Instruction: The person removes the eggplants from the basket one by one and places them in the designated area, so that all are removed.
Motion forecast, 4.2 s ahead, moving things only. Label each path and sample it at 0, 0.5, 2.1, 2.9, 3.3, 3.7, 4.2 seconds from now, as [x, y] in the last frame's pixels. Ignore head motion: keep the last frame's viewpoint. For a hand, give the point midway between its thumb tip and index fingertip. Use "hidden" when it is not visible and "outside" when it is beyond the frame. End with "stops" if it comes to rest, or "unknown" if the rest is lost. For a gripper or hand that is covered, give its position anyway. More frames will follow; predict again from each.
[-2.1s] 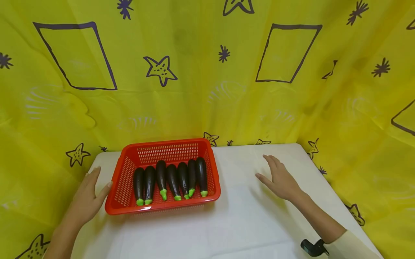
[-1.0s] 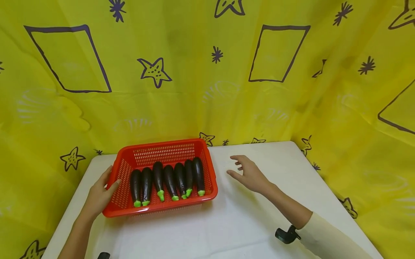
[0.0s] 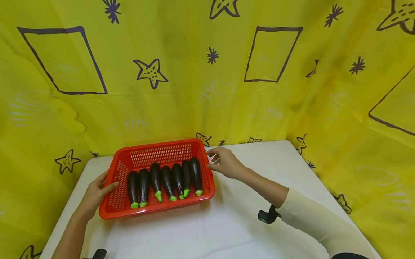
right hand: [210, 161] [201, 159] [191, 164] [187, 159] [190, 169] stops

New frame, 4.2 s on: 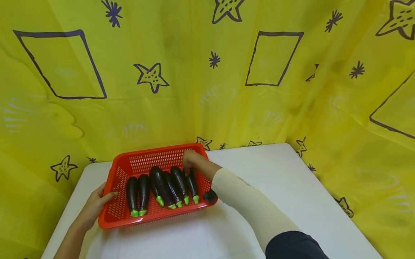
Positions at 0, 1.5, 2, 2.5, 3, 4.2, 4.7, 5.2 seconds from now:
dark purple eggplant: [193, 185] [171, 185] [172, 185] [172, 186] [173, 186] [174, 183] stops
right hand: [189, 172] [173, 171] [173, 172] [173, 173] [173, 174] [176, 168] stops

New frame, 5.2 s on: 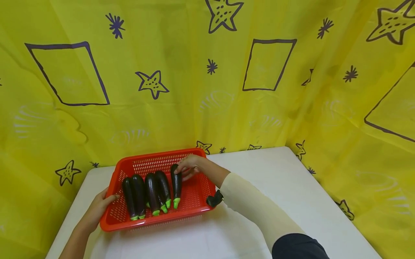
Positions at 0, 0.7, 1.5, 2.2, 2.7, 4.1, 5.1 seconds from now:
dark purple eggplant: [176, 185] [180, 181] [185, 177] [191, 171] [201, 163] [219, 167] [221, 173]
right hand: [178, 170] [181, 167] [187, 163] [193, 156] [204, 148] [221, 153] [222, 160]

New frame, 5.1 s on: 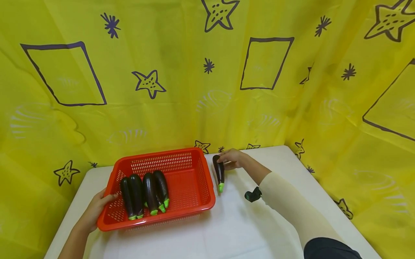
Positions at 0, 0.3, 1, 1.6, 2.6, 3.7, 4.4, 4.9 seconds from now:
right hand: [221, 160] [222, 162] [221, 164] [220, 164] [222, 153] [196, 147] [180, 154] [178, 157]

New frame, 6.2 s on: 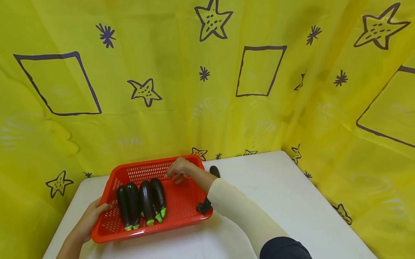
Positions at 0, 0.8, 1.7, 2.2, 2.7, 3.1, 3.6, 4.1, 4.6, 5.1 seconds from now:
dark purple eggplant: [158, 196] [158, 196] [158, 196] [159, 197] [159, 197] [161, 195] [164, 191] [168, 181] [175, 169] [190, 160]
right hand: [168, 176] [167, 179] [164, 184] [163, 186] [160, 187] [163, 186] [166, 181] [170, 173] [178, 160] [193, 152]

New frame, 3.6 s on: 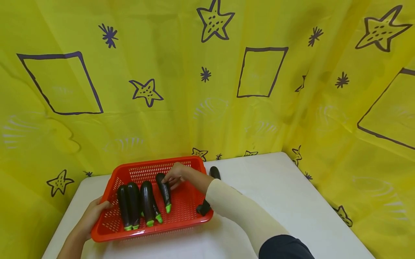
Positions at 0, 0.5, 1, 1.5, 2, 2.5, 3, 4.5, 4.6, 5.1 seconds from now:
dark purple eggplant: [164, 191] [168, 181] [176, 169] [190, 160] [205, 158] [215, 165] [221, 171] [225, 181] stops
right hand: [166, 181] [170, 173] [179, 160] [194, 152] [209, 151] [218, 157] [225, 163] [228, 173] [227, 173] [229, 165]

